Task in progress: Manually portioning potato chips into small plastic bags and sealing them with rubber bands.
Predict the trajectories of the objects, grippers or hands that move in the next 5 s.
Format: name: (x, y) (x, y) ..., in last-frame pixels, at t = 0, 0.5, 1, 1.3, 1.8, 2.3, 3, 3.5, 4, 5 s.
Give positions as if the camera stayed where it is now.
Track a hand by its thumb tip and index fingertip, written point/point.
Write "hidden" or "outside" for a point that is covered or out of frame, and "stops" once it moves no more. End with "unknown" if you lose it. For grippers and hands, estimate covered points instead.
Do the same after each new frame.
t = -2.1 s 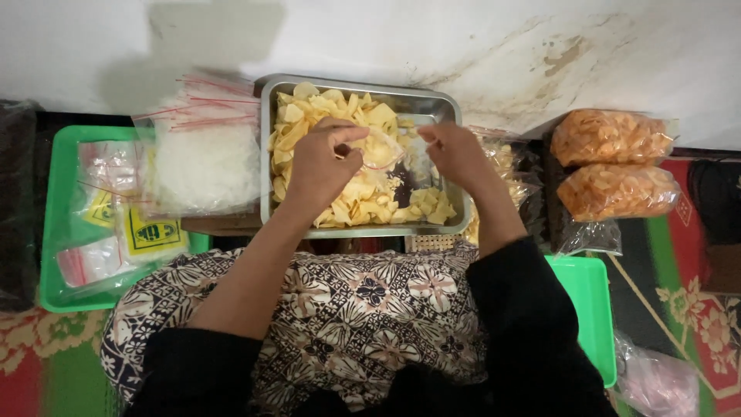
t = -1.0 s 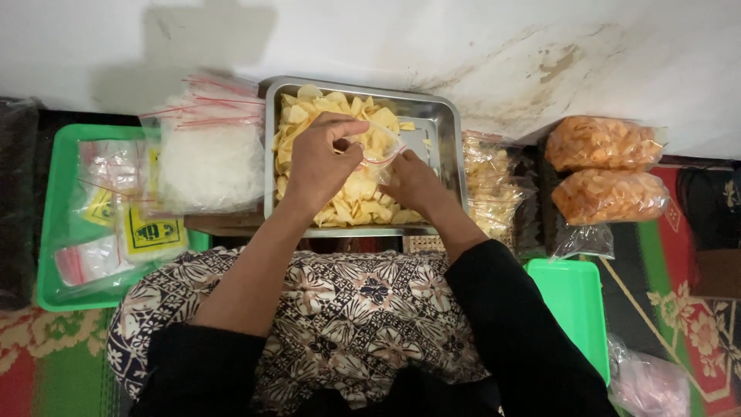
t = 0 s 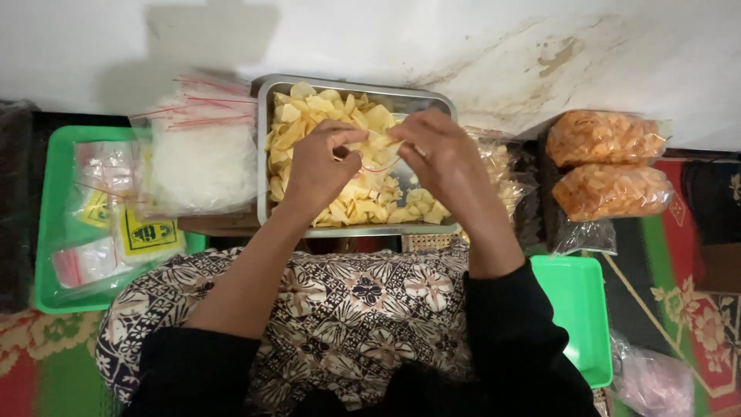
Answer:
small clear zip bag with red seal: (375, 159) (369, 153) (366, 144) (368, 146) (367, 148) (369, 149) (372, 156) (373, 155) (372, 154) (361, 137)
left hand: (359, 154)/(367, 133) (349, 147)/(357, 126) (346, 142)/(355, 119) (348, 143)/(356, 122) (348, 144)/(358, 122) (349, 148)/(359, 125) (357, 151)/(364, 131) (357, 152)/(366, 130) (359, 152)/(366, 127) (341, 141)/(349, 113)
right hand: (398, 149)/(384, 136) (413, 141)/(407, 132) (396, 197)/(383, 162) (387, 198)/(381, 167) (372, 189)/(386, 162) (400, 179)/(398, 158) (376, 154)/(366, 132) (402, 144)/(376, 130) (389, 158)/(391, 156) (364, 197)/(371, 181)

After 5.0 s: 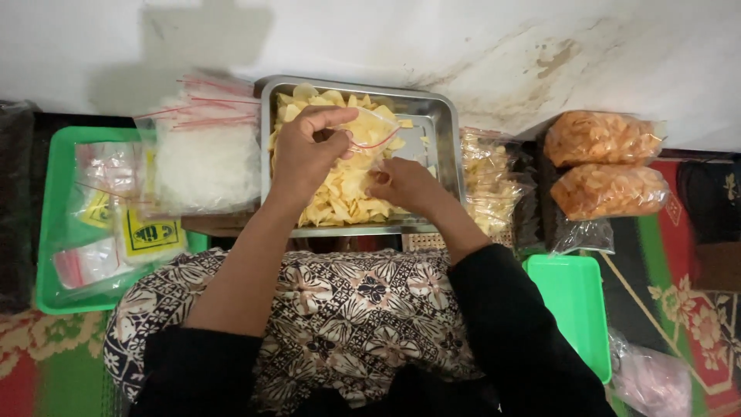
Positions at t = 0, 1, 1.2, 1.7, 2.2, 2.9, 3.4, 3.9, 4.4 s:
small clear zip bag with red seal: (366, 137) (368, 137) (369, 141) (369, 141) (370, 141) (377, 154) (379, 158) (380, 166) (383, 157)
yellow potato chip: hidden hidden hidden hidden (386, 175) (386, 132) (381, 151) hidden hidden
left hand: (346, 140)/(354, 113) (348, 141)/(354, 115) (348, 144)/(354, 117) (349, 144)/(356, 117) (350, 144)/(356, 117) (360, 155)/(367, 131) (365, 161)/(368, 137) (371, 166)/(379, 144) (366, 161)/(369, 137)
right hand: (366, 197)/(373, 181) (389, 171)/(387, 158) (380, 179)/(384, 161) (381, 184)/(384, 165) (397, 180)/(396, 169) (404, 146)/(404, 126) (404, 154)/(394, 140) (394, 159)/(391, 165) (406, 145)/(398, 141)

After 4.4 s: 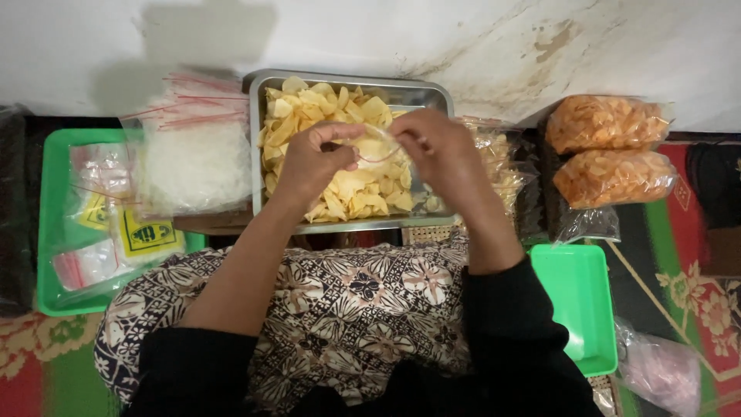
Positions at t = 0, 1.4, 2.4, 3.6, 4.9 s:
small clear zip bag with red seal: (373, 152) (369, 148) (370, 155) (364, 146) (359, 141)
yellow potato chip: hidden (390, 137) (372, 148) hidden hidden
left hand: (355, 156)/(359, 130) (352, 149)/(356, 126) (361, 157)/(367, 129) (344, 153)/(353, 124) (337, 149)/(345, 120)
right hand: (395, 138)/(387, 134) (407, 142)/(400, 122) (383, 140)/(381, 142) (423, 163)/(417, 160) (401, 161)/(405, 159)

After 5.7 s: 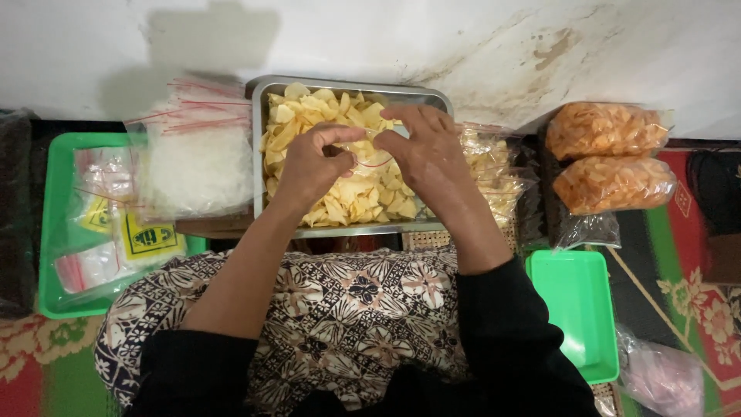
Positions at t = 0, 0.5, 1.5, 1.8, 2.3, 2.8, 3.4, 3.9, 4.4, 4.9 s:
yellow potato chip: hidden hidden (430, 109) (373, 144) hidden hidden hidden hidden hidden hidden
yellow potato chip: hidden hidden hidden hidden hidden hidden hidden (409, 163) (381, 144) hidden
left hand: (354, 159)/(361, 131) (341, 154)/(349, 127) (349, 154)/(356, 128) (355, 160)/(363, 134) (354, 162)/(363, 135) (347, 160)/(358, 143) (341, 147)/(337, 128) (343, 144)/(347, 137) stops
right hand: (385, 140)/(381, 146) (419, 199)/(415, 186) (426, 130)/(423, 123) (383, 146)/(375, 136) (380, 147)/(371, 132) (405, 207)/(397, 193) (393, 204)/(390, 192) (422, 174)/(424, 159) (394, 145)/(391, 136) (372, 140)/(369, 137)

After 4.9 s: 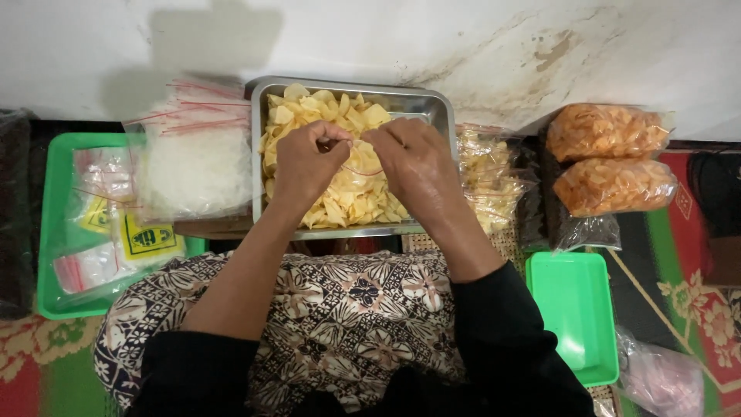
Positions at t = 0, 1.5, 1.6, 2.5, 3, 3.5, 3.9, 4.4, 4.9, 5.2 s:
small clear zip bag with red seal: (361, 164) (366, 161) (363, 159) (371, 178) (381, 191) (384, 190) (372, 160) stops
left hand: (347, 147)/(348, 142) (390, 192)/(371, 121) (388, 187)/(380, 141) (385, 183)/(393, 161) (386, 209)/(392, 192) (391, 206)/(397, 192) (373, 160)/(373, 140) (378, 168)/(382, 152) (371, 163)/(373, 144) (380, 163)/(381, 146)
right hand: (371, 142)/(368, 138) (383, 159)/(381, 151) (380, 159)/(377, 149) (399, 145)/(397, 143) (381, 170)/(372, 161) (388, 158)/(385, 154) (413, 141)/(404, 125) (409, 163)/(404, 156) (413, 151)/(407, 138) (413, 152)/(407, 146)

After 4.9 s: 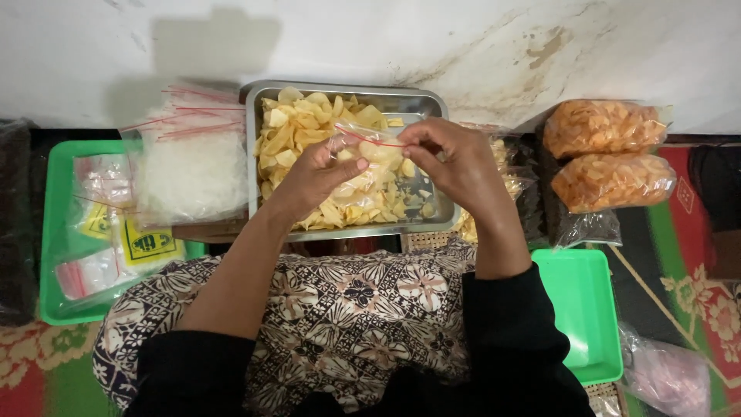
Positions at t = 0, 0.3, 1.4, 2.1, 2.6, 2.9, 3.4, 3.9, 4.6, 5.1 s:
small clear zip bag with red seal: (368, 163) (368, 167) (360, 172) (355, 172) (356, 174) (355, 174) (354, 171) (355, 170) (355, 178) (355, 180)
left hand: (364, 165)/(366, 146) (373, 164)/(373, 148) (361, 149)/(364, 143) (359, 145)/(358, 137) (362, 142)/(359, 137) (360, 142)/(358, 138) (358, 142)/(357, 136) (363, 146)/(360, 139) (364, 156)/(362, 148) (369, 157)/(368, 149)
right hand: (405, 152)/(398, 140) (405, 153)/(399, 148) (386, 149)/(391, 129) (385, 149)/(395, 127) (383, 147)/(393, 130) (380, 148)/(391, 133) (385, 149)/(391, 128) (386, 144)/(394, 128) (382, 150)/(389, 133) (374, 155)/(381, 134)

